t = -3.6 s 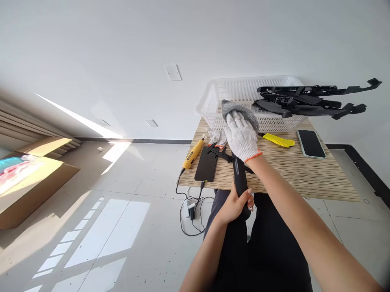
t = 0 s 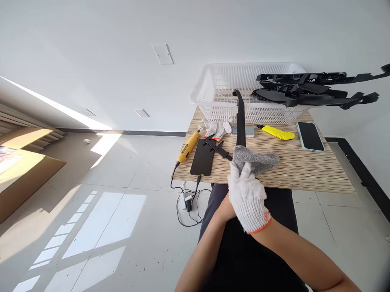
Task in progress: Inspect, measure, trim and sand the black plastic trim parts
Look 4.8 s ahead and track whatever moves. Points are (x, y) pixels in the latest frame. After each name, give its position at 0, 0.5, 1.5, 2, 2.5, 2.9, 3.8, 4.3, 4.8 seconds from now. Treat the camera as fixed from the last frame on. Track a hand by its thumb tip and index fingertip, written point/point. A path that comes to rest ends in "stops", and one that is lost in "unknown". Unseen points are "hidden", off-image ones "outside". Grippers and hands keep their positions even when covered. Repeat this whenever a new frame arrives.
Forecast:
long black plastic trim part: (241, 141) (241, 141) hidden hidden (240, 144) (240, 133) (237, 128) (235, 125) (236, 163)
grey cleaning cloth: hidden (254, 161) (252, 156) (250, 152) (253, 166) (254, 154) (253, 161) (246, 143) (240, 110)
left hand: (255, 198)/(254, 187) (257, 197)/(249, 174) unknown

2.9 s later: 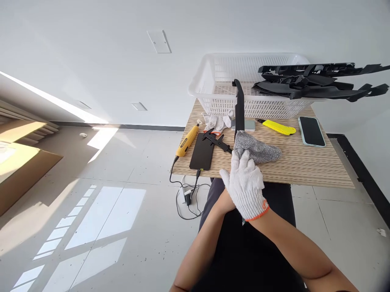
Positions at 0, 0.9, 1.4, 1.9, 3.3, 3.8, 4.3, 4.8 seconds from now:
long black plastic trim part: (240, 127) (237, 122) (236, 118) (236, 157) (237, 133) (236, 134) (236, 145) (235, 145)
grey cleaning cloth: (254, 148) (254, 155) (247, 138) (242, 103) (249, 151) (251, 152) (260, 140) (334, 139)
right hand: (225, 171)/(236, 151) (222, 177)/(238, 160) (215, 167)/(231, 144) (218, 120)/(230, 103) (225, 176)/(233, 157) (227, 174)/(233, 158) (254, 152)/(250, 143) (320, 162)/(326, 141)

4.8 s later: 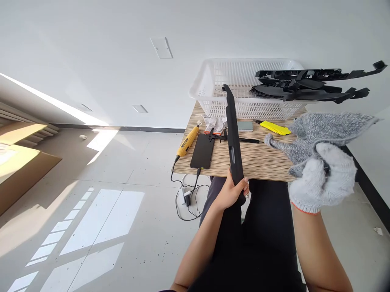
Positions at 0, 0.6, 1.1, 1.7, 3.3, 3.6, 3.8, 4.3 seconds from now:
long black plastic trim part: (234, 144) (231, 140) (232, 134) (233, 127) hidden (246, 137) (245, 135) (244, 129)
grey cleaning cloth: (322, 136) (247, 148) (243, 135) (247, 143) (232, 184) (240, 176) (239, 171) (234, 157)
right hand: (310, 157)/(315, 138) (236, 166)/(232, 154) (229, 154)/(228, 140) (229, 164)/(230, 149) (236, 182)/(237, 165) (236, 192)/(241, 173) (236, 184)/(236, 167) (233, 157)/(247, 139)

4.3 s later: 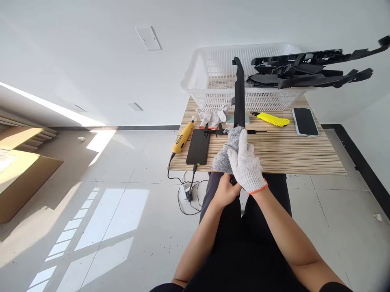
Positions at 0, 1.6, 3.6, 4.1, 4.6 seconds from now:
long black plastic trim part: (239, 122) (246, 123) (250, 131) (252, 128) (247, 128)
grey cleaning cloth: (230, 151) (239, 166) (251, 172) (246, 174) (248, 167)
left hand: (244, 180)/(240, 176) (249, 191)/(244, 183) (245, 194)/(243, 191) (247, 196)/(243, 193) (250, 197)/(244, 188)
right hand: (229, 151)/(243, 132) (241, 161)/(240, 153) (249, 176)/(250, 170) (246, 176)/(248, 166) (252, 163)/(250, 168)

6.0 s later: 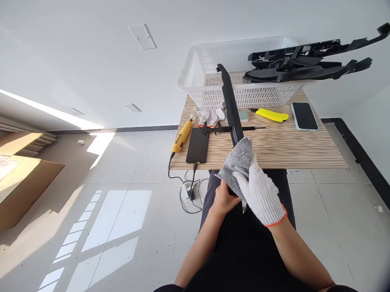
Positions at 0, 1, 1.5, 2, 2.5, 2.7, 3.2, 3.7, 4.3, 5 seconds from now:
grey cleaning cloth: (237, 165) (236, 166) (239, 167) (241, 168) (236, 174) (236, 167) (236, 160) (234, 156) (240, 173) (239, 164)
left hand: (244, 194)/(232, 181) (243, 194)/(229, 175) (241, 194)/(232, 176) (245, 197)/(237, 185) (245, 194)/(241, 179) (240, 190)/(242, 174) (242, 188)/(231, 161) (243, 187)/(231, 161) (240, 191)/(237, 166) (239, 187)/(241, 172)
right hand: (237, 172)/(253, 154) (236, 165)/(244, 158) unknown

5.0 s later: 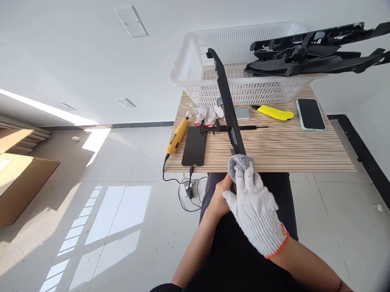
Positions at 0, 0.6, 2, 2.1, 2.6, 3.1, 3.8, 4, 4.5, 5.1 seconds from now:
long black plastic trim part: (232, 122) (233, 121) (236, 122) (236, 123) (239, 119) (240, 119) (234, 126) (224, 124) (208, 100) (225, 130)
grey cleaning cloth: (239, 167) (240, 161) (242, 175) (241, 176) (234, 185) (243, 172) (247, 171) (237, 164) (257, 139) (258, 151)
left hand: (239, 191)/(241, 175) (244, 191)/(229, 162) (240, 193)/(232, 166) (240, 191)/(231, 166) (234, 184)/(235, 171) (242, 192)/(239, 169) (236, 178)/(234, 163) (238, 167)/(231, 150) (241, 148)/(243, 144) (245, 150)/(251, 150)
right hand: (229, 189)/(239, 164) (220, 184)/(235, 158) (234, 193)/(240, 168) (234, 192)/(240, 170) (232, 200)/(238, 171) (238, 183)/(243, 166) (236, 185)/(249, 169) (224, 174)/(222, 159) (255, 144)/(256, 136) (257, 147)/(260, 137)

